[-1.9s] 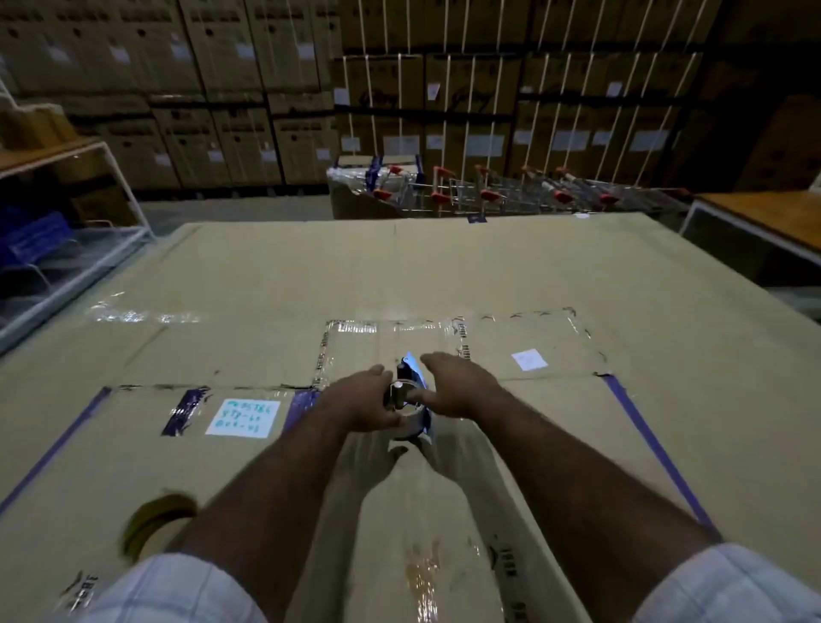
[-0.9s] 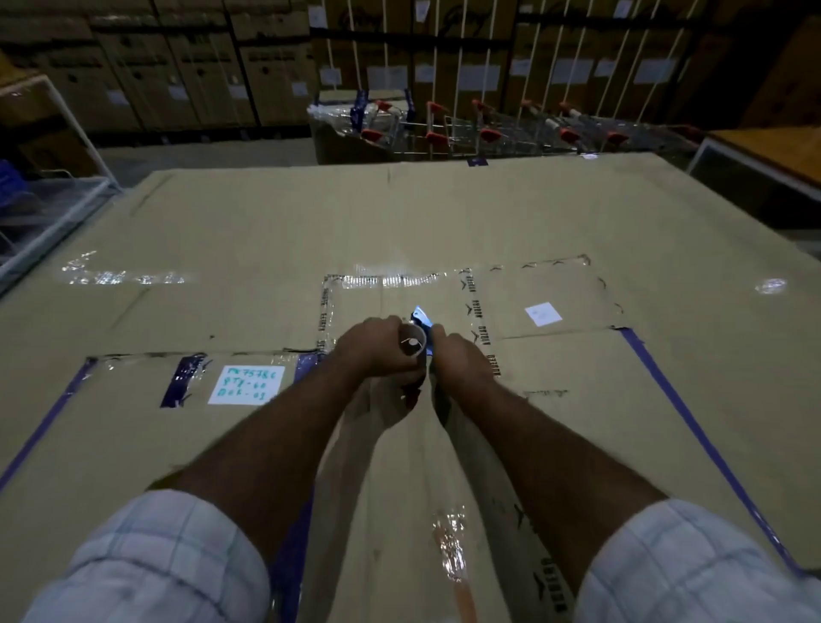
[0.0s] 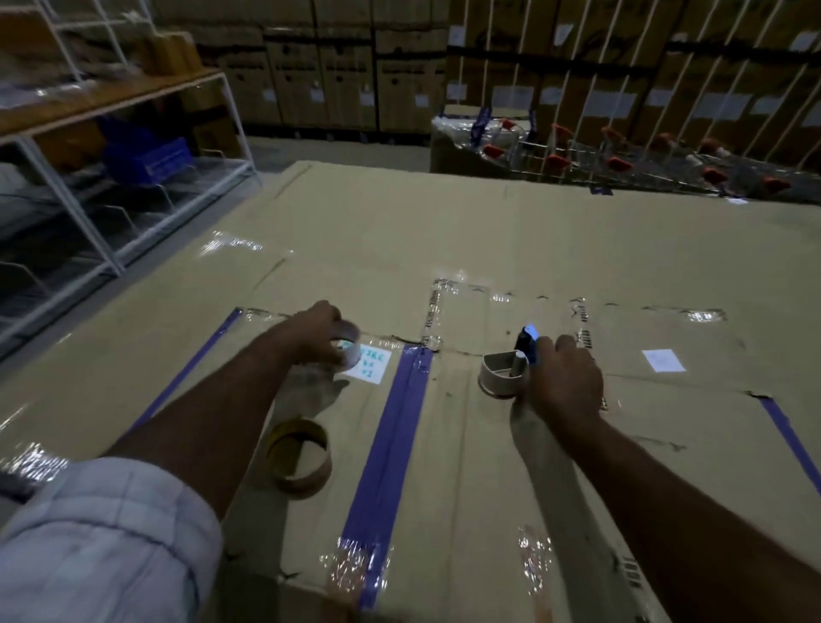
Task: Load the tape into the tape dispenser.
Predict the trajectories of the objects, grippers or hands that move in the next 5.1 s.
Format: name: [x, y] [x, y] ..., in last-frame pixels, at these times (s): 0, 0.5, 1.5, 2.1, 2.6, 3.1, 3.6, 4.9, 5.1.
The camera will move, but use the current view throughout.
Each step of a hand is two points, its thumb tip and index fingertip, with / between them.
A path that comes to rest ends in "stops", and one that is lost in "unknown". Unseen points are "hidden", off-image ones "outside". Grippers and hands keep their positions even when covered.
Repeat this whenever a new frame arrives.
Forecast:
blue tape dispenser: [522, 353] [565, 322] [565, 322] [565, 322] [565, 322] [565, 322] [565, 322] [548, 307] [545, 304]
brown tape roll: [299, 456] [296, 462] [473, 377] [614, 384] [595, 348] [590, 348] [575, 345] [563, 346] [563, 343]
left hand: [352, 363]/[351, 341] [288, 357]/[265, 366] [441, 346]/[446, 350] [554, 365]/[553, 375] [549, 299]/[551, 307] [541, 311]/[546, 314] [531, 312]/[540, 317] [534, 329]/[532, 312] [536, 333]/[531, 318]
right hand: [536, 372]/[544, 362] [304, 438]/[338, 431] [482, 368]/[479, 367] [617, 373]/[607, 373] [616, 341]/[594, 325] [587, 329]/[580, 331] [559, 340]/[567, 332] [555, 339]/[562, 325] [552, 330]/[563, 321]

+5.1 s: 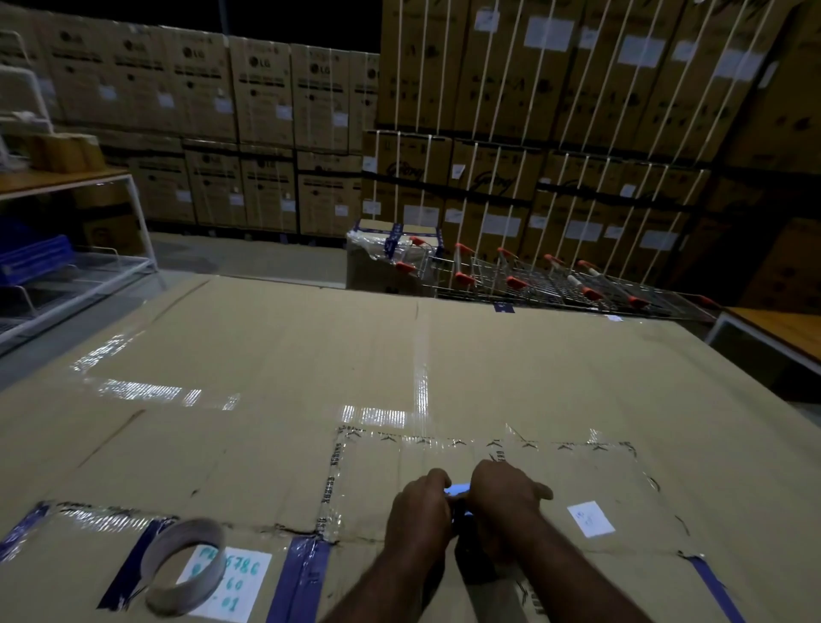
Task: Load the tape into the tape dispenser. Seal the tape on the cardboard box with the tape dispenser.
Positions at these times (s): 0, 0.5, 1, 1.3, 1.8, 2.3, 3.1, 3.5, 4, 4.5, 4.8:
blue tape dispenser: [458, 498] [456, 501] [455, 501] [460, 499] [457, 501] [457, 500] [468, 500] [467, 504] [475, 512] [492, 497] [496, 553]
brown tape roll: [485, 532] [485, 535] [485, 535] [486, 542] [489, 550] [490, 549] [493, 542] [494, 540] [504, 557] [507, 543] [505, 610]
left hand: [454, 510]/[446, 487] [445, 506]/[441, 492] [446, 517]/[440, 503] [442, 521]/[435, 502] [436, 513]/[432, 501] [440, 515]/[432, 505] [437, 524]/[434, 498] [433, 518]/[438, 513] [425, 522]/[424, 495] [418, 456]/[411, 522] [461, 514]/[466, 542]
right hand: [471, 503]/[482, 486] [465, 505]/[479, 490] [463, 515]/[472, 500] [460, 524]/[472, 515] [464, 510]/[474, 505] [463, 515]/[473, 525] [487, 516]/[483, 472] [501, 501]/[496, 487] [505, 525]/[519, 520] [509, 507]/[528, 505] [514, 586]/[534, 551]

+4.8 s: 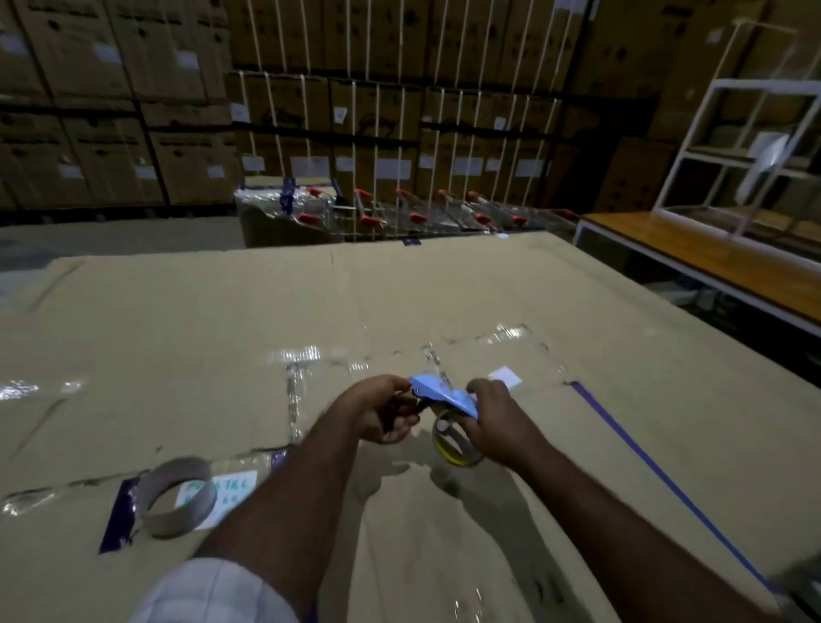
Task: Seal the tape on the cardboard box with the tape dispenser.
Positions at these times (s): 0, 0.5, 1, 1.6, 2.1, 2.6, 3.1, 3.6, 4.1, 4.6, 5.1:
blue tape dispenser: [444, 399] [507, 506] outside outside outside outside outside outside [579, 479] [482, 381] [440, 414]
brown tape roll: [457, 438] [514, 567] hidden hidden hidden hidden hidden outside [551, 547] [467, 424] [436, 443]
left hand: [412, 390]/[420, 406] [452, 472]/[460, 474] [414, 585]/[396, 581] outside outside outside outside outside [461, 501]/[478, 507] [476, 422]/[462, 417] [431, 442]/[414, 437]
right hand: [460, 420]/[470, 395] [512, 558]/[538, 518] outside outside outside outside outside outside [571, 532]/[553, 511] [480, 414]/[470, 418] [435, 430]/[461, 444]

